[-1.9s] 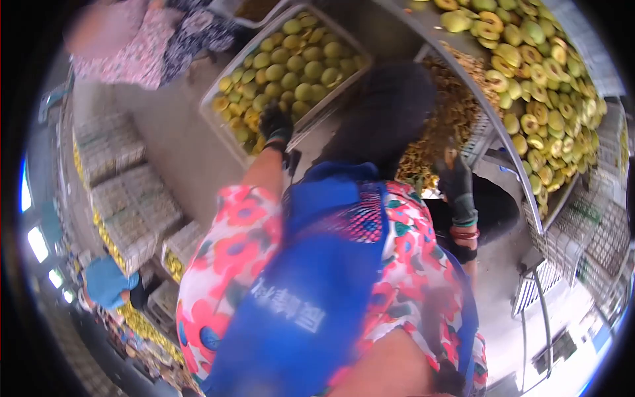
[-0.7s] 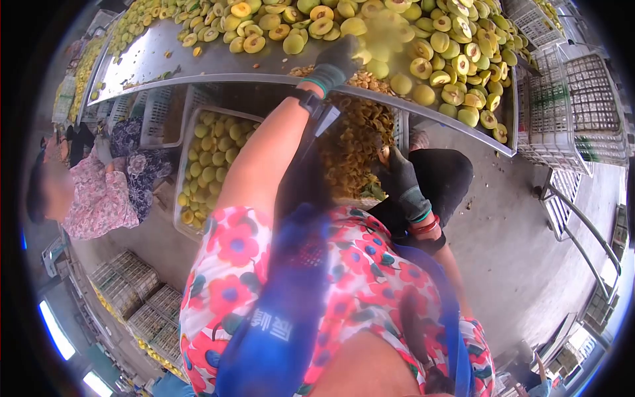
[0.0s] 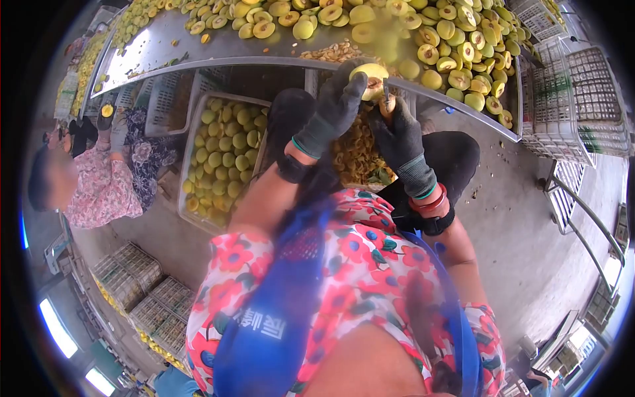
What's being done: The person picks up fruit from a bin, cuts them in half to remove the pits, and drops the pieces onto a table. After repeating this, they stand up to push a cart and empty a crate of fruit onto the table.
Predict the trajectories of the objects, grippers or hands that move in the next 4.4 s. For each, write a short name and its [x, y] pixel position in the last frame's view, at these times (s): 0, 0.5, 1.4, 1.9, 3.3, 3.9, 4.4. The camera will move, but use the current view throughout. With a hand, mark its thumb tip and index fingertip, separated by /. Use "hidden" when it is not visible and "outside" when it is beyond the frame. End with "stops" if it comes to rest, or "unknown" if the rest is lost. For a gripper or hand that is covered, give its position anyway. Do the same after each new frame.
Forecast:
small wooden-handled pitting knife: [387, 102] [378, 109] [366, 124] [368, 138] [393, 131] [402, 96] [387, 106]
yellow-green fruit half: [370, 80] [368, 84] [341, 80] [199, 186] hidden hidden hidden
yellow-green fruit half: hidden hidden hidden hidden hidden [377, 60] [371, 80]
left hand: [365, 75]/[372, 67] [367, 83]/[366, 74] [337, 89]/[328, 71] [191, 185]/[195, 182] [370, 33]/[351, 30] [382, 58]/[384, 49] [377, 84]/[370, 62]
right hand: [374, 118]/[379, 102] [363, 126]/[367, 116] [357, 146]/[357, 141] [361, 145]/[358, 145] [386, 143]/[385, 141] [390, 111]/[392, 98] [374, 120]/[377, 99]

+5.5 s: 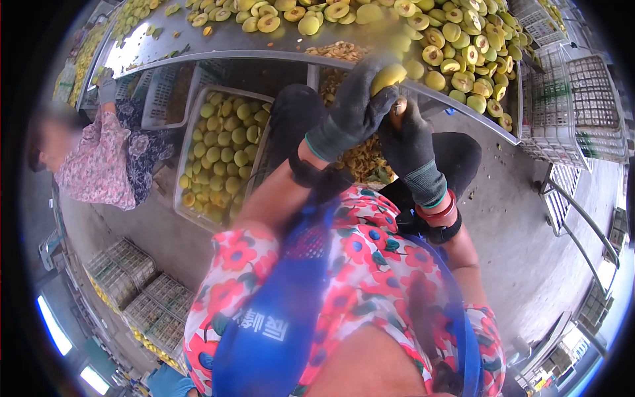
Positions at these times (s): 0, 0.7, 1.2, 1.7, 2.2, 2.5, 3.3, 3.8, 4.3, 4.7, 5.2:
small wooden-handled pitting knife: [398, 107] [383, 125] [367, 137] [363, 139] [385, 119] [390, 131] [389, 85] [371, 105] [375, 121] [377, 129] [376, 131]
yellow-green fruit half: [388, 78] [384, 100] [225, 114] hidden hidden hidden hidden hidden hidden hidden hidden
yellow-green fruit half: hidden hidden hidden hidden hidden hidden [363, 42] [370, 81] [296, 77] hidden hidden
left hand: [394, 88]/[389, 60] [384, 103]/[386, 84] [227, 116]/[220, 105] [231, 215]/[222, 217] [221, 140]/[212, 136] [318, 21]/[310, 9] [367, 41]/[364, 31] [365, 77]/[367, 68] [278, 72]/[295, 68] [200, 194]/[198, 190] [226, 207]/[221, 206]
right hand: [384, 113]/[383, 98] [379, 149]/[373, 144] [359, 147]/[358, 146] [358, 150]/[357, 151] [378, 130]/[382, 126] [382, 141]/[387, 135] [379, 98]/[387, 85] [357, 115]/[355, 109] [369, 135]/[368, 132] [372, 143]/[376, 136] [369, 144]/[372, 139]

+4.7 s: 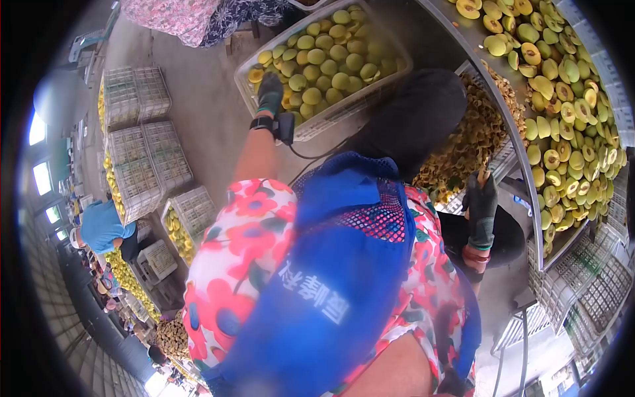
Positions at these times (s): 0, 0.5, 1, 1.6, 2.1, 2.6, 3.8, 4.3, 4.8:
small wooden-handled pitting knife: [483, 174] [479, 172] [483, 172] [503, 174] [531, 177] [516, 177] [519, 174] stops
yellow-green fruit half: hidden hidden hidden [530, 73] [536, 156] [525, 159] [530, 153] [541, 159] [531, 155]
left hand: [277, 80]/[277, 75] [287, 110]/[282, 105] [466, 26]/[462, 12] [521, 79]/[527, 69] [536, 150]/[539, 146] [533, 139]/[530, 154] [534, 146]/[533, 147] [541, 155]/[545, 151] [535, 139]/[535, 146]
right hand: [472, 179]/[476, 176] [465, 176]/[470, 174] [472, 178]/[477, 178] [491, 176]/[500, 177] [516, 177]/[528, 178] [504, 179]/[512, 170] [498, 178]/[510, 162] [494, 169]/[510, 159] [496, 173]/[509, 160]

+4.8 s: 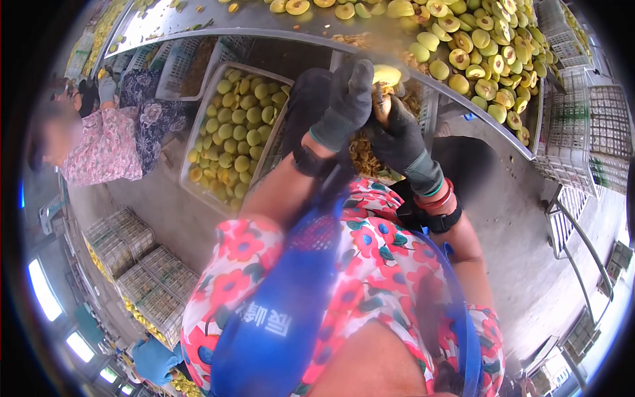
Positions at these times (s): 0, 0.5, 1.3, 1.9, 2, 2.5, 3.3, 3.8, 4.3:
small wooden-handled pitting knife: [381, 106] [380, 122] [382, 132] [386, 133] [386, 130] [400, 129] [394, 83] [382, 97] [376, 111]
yellow-green fruit half: [385, 77] [391, 95] hidden hidden hidden hidden hidden hidden hidden
yellow-green fruit half: hidden hidden hidden hidden hidden hidden [363, 26] [382, 73] [376, 78]
left hand: [371, 64]/[386, 67] [384, 90]/[394, 84] [208, 128]/[201, 125] [236, 172]/[217, 176] [238, 171]/[223, 172] [311, 14]/[308, 3] [372, 22]/[374, 18] [356, 32]/[402, 66] [358, 41]/[397, 68]
right hand: [362, 124]/[367, 102] [371, 147]/[370, 136] [374, 144]/[378, 141] [377, 144]/[378, 136] [381, 139]/[382, 126] [391, 139]/[399, 132] [380, 96]/[388, 88] [372, 108]/[372, 98] [364, 133]/[364, 128]

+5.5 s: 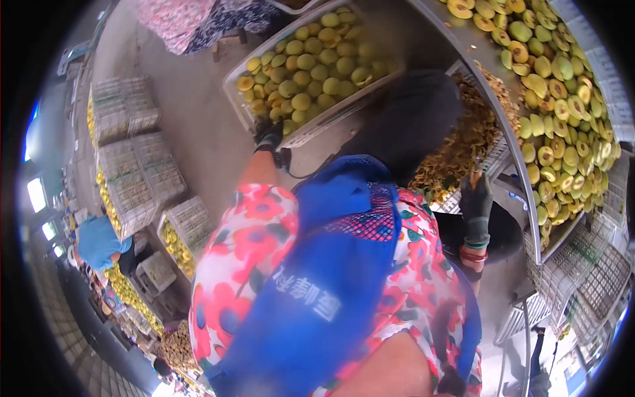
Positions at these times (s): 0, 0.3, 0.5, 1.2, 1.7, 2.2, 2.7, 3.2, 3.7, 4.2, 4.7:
small wooden-handled pitting knife: [475, 177] [479, 176] [484, 175] [508, 169] [525, 177] [527, 182] [524, 188] [523, 187] [511, 188] [486, 173] [476, 175]
yellow-green fruit half: hidden hidden hidden [531, 91] [531, 152] [541, 164] [541, 173] [543, 174] [531, 179] [431, 52] hidden
left hand: [281, 119]/[262, 113] [300, 73]/[292, 65] [452, 33]/[445, 19] [537, 96]/[536, 89] [537, 146]/[541, 145] [549, 145]/[550, 156] [550, 154]/[549, 159] [551, 165]/[546, 168] [543, 172]/[533, 178] [432, 64]/[440, 42] [275, 94]/[259, 91]
right hand: [465, 181]/[469, 178] [469, 181]/[478, 179] [474, 181]/[483, 181] [498, 173]/[500, 171] [514, 175]/[518, 170] [516, 180]/[520, 173] [508, 187]/[512, 178] [508, 186]/[511, 179] [502, 199]/[497, 192] [471, 178]/[473, 172] [466, 176]/[464, 175]

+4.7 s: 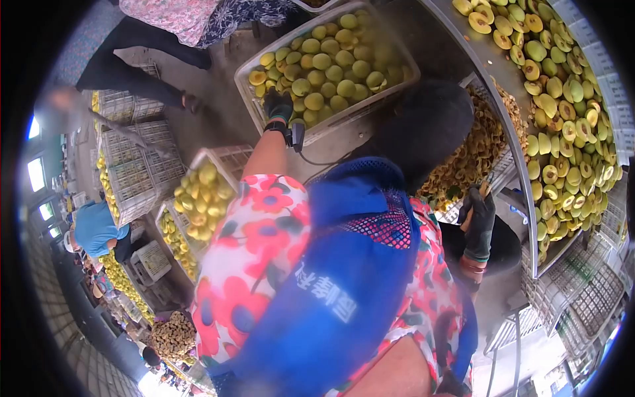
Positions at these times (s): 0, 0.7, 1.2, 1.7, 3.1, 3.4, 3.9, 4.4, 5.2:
small wooden-handled pitting knife: [484, 189] [490, 186] [494, 192] [525, 171] [530, 195] [517, 195] [500, 183] [490, 183] [477, 183]
yellow-green fruit half: hidden hidden [483, 31] [535, 121] [551, 185] [539, 188] [529, 141] [347, 39] hidden
left hand: [289, 91]/[272, 86] [392, 24]/[381, 7] [486, 33]/[485, 17] [543, 127]/[540, 103] [557, 174]/[557, 175] [548, 178]/[545, 180] [535, 151]/[538, 134] [358, 42]/[352, 38] [284, 80]/[270, 80]
right hand: [475, 189]/[473, 188] [481, 187]/[480, 186] [484, 193]/[484, 193] [512, 172]/[514, 166] [524, 190]/[530, 184] [511, 198]/[506, 196] [486, 188]/[489, 183] [480, 182]/[483, 183] [469, 186]/[474, 186]

